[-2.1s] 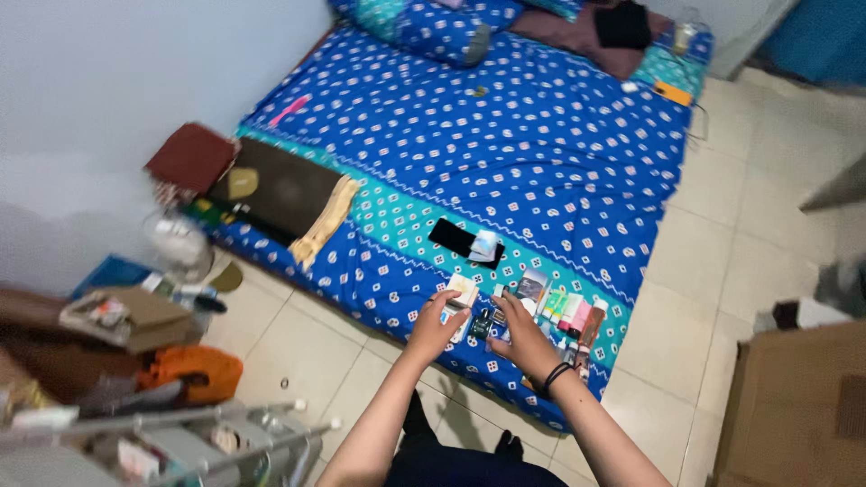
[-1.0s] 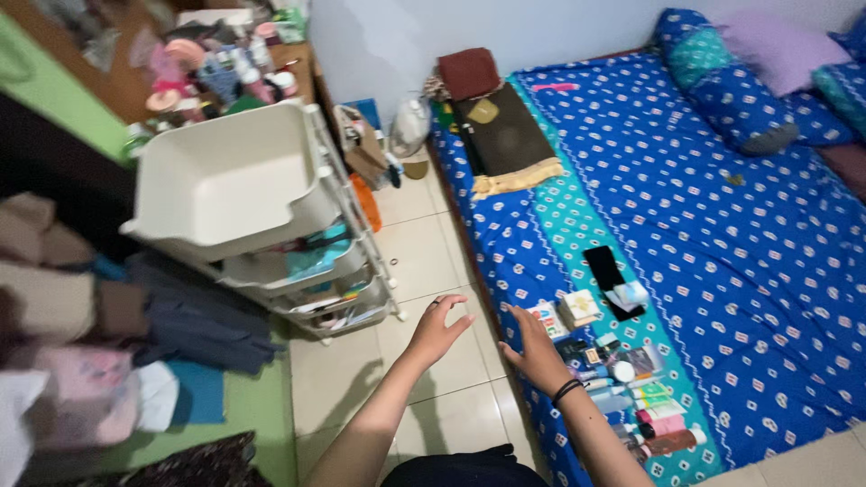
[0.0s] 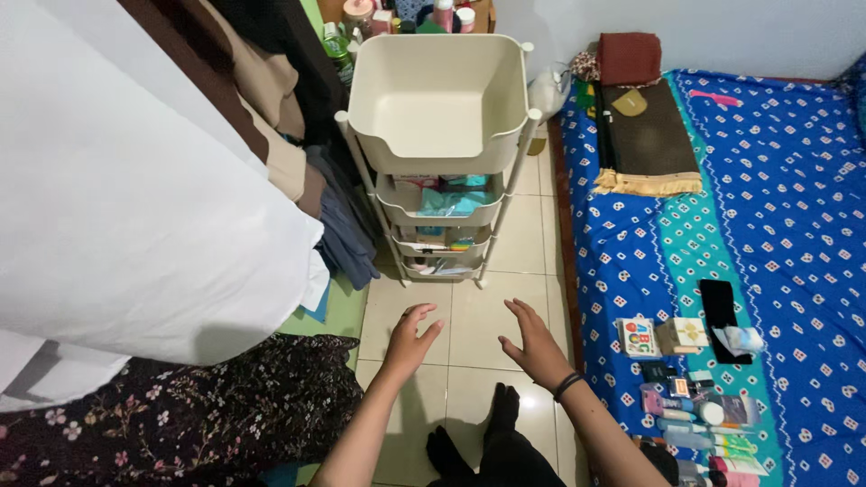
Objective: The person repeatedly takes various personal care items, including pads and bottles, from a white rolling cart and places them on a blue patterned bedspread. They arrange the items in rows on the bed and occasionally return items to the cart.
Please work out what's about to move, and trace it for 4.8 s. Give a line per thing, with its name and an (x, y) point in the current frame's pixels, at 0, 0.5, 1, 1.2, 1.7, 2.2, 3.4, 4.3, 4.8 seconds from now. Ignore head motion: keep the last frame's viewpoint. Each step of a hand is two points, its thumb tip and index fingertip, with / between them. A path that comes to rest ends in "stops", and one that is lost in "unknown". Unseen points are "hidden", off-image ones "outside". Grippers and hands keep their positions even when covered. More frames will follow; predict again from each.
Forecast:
turquoise pack in clear plastic wrap: (453, 203) (453, 203) (453, 203) (453, 203) (453, 203) (453, 203) (463, 189) (463, 224) (458, 265)
left hand: (440, 323)/(434, 307) (443, 295)/(437, 280) (460, 266)/(455, 252) (461, 265)/(457, 250) (456, 230)/(453, 218) (442, 205)/(433, 193) (441, 192)/(433, 187) (456, 270)/(446, 262) (446, 283)/(435, 280)
right hand: (500, 341)/(506, 300) (487, 294)/(488, 262) (493, 260)/(493, 233) (488, 249)/(487, 222) (485, 221)/(484, 195) (483, 222)/(485, 199) (482, 224)/(484, 198) (481, 243)/(474, 246) (466, 287)/(465, 286)

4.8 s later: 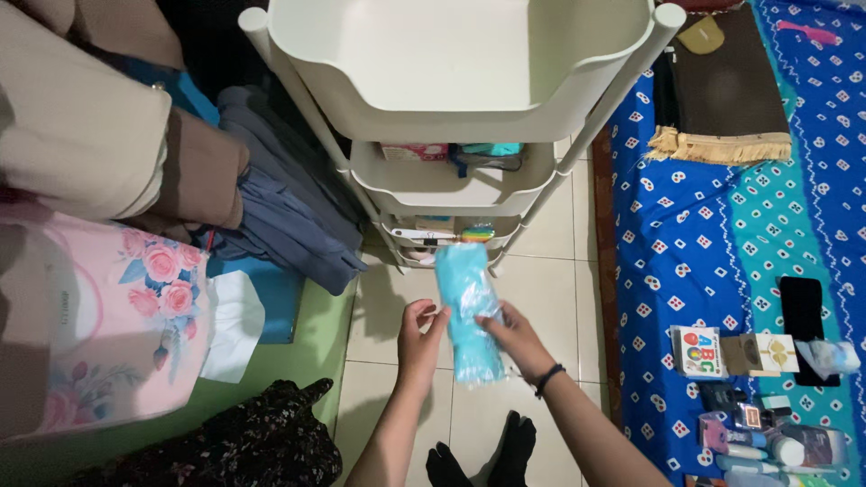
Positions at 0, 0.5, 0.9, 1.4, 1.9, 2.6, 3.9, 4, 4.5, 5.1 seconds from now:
turquoise pack in clear plastic wrap: (468, 313) (478, 348) (503, 343) (588, 350) (716, 392) (818, 367) (801, 233) (808, 232) outside outside
left hand: (447, 311)/(431, 302) (465, 330)/(455, 320) (481, 332)/(465, 325) (555, 337)/(532, 331) (618, 350)/(577, 314) (703, 321)/(674, 276) (780, 228)/(766, 227) (797, 227)/(781, 225) outside outside
right hand: (479, 319)/(478, 312) (493, 355)/(489, 344) (568, 359)/(538, 358) (626, 396)/(609, 376) (762, 447)/(728, 435) outside/(843, 402) (817, 326)/(795, 323) (843, 337)/(819, 335) outside outside/(858, 320)

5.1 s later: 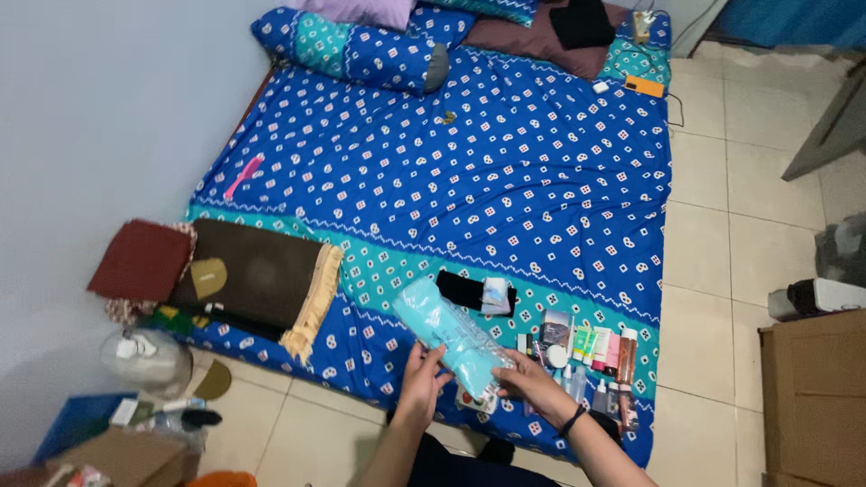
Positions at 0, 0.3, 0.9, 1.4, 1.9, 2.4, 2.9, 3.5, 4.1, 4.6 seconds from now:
turquoise pack in clear plastic wrap: (452, 335) (432, 321) (416, 302) (425, 303) (430, 287) (439, 288) (444, 289) (451, 268) stops
left hand: (440, 347)/(438, 333) (405, 312)/(408, 304) (382, 293)/(383, 285) (391, 289)/(394, 294) (406, 287)/(399, 289) (419, 286)/(414, 289) (421, 297)/(406, 287) (421, 302)/(420, 285) (431, 308)/(432, 297) (411, 311)/(412, 300)
right hand: (495, 368)/(494, 351) (478, 352)/(478, 336) (465, 323)/(475, 311) (469, 322)/(477, 313) (483, 326)/(495, 316) (486, 327)/(497, 316) (487, 323)/(498, 313) (471, 319)/(482, 305) (452, 328)/(460, 312) (445, 326)/(455, 309)

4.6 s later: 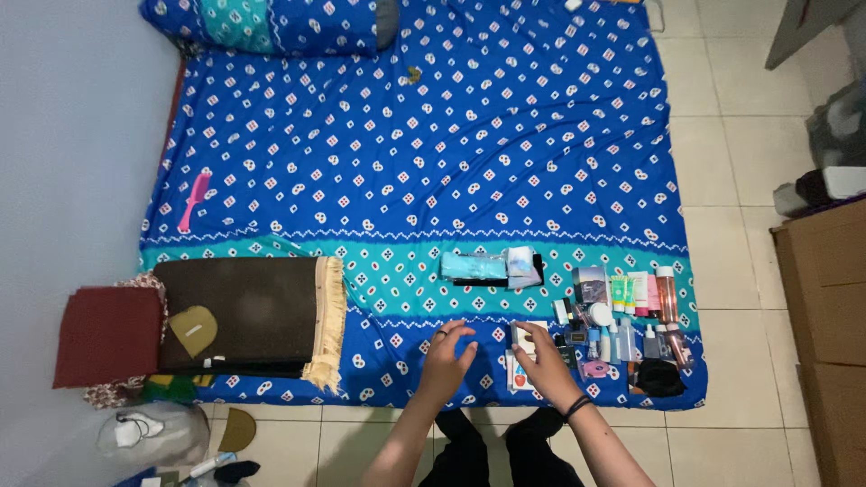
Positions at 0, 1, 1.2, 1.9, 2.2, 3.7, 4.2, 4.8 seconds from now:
left hand: (475, 346)/(470, 332) (518, 349)/(512, 335) (538, 357)/(530, 342) (557, 420)/(542, 410) (569, 472)/(551, 462) outside outside outside
right hand: (513, 349)/(516, 324) (555, 369)/(551, 338) (579, 372)/(568, 340) (612, 406)/(586, 374) (617, 442)/(586, 413) outside outside outside

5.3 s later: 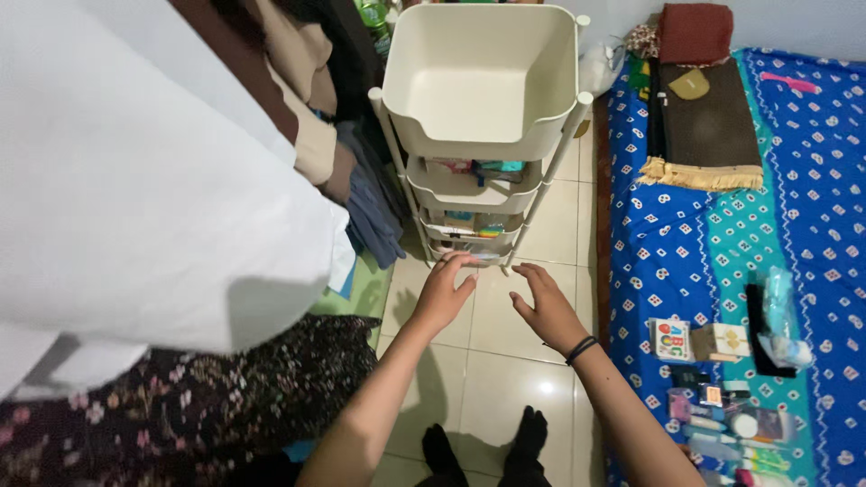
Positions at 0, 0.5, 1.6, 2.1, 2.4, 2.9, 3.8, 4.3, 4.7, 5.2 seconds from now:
left hand: (475, 279)/(473, 262) (474, 265)/(470, 248) (485, 218)/(482, 201) (481, 204)/(476, 187) (475, 196)/(471, 178) (470, 186)/(464, 181) (465, 182)/(463, 169) stops
right hand: (511, 296)/(514, 268) (509, 299)/(517, 273) (505, 234)/(507, 209) (499, 201)/(503, 179) (506, 183)/(516, 158) (525, 165)/(539, 151) (539, 165)/(534, 147) (528, 146)/(535, 138) (522, 149)/(532, 161) (526, 154)/(541, 146)

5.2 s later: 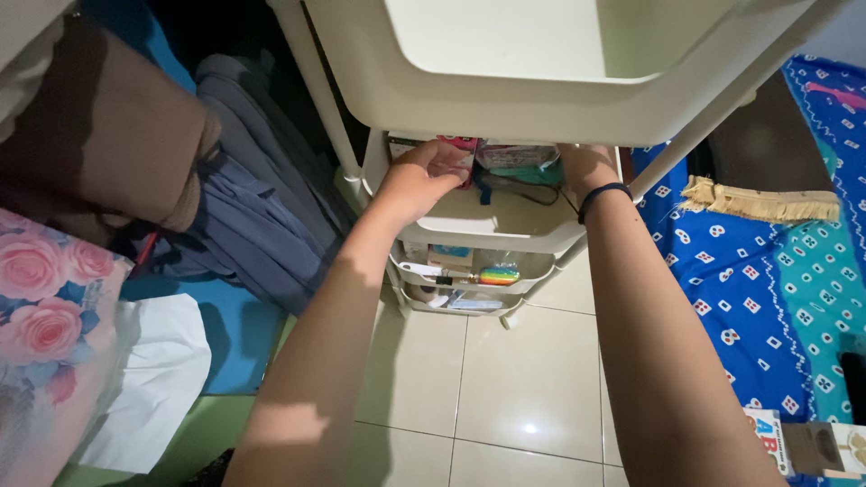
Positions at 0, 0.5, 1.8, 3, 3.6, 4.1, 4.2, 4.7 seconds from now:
bundle of white and pink packets: (516, 154) (513, 155) (515, 162) (546, 367) outside outside outside outside
left hand: (459, 176)/(459, 159) (458, 176)/(458, 160) (454, 172)/(448, 151) (505, 358)/(465, 311) outside/(599, 423) outside outside outside
right hand: (559, 135)/(577, 125) (558, 128)/(554, 120) (550, 132)/(561, 135) (562, 384)/(588, 338) outside/(741, 470) outside outside outside

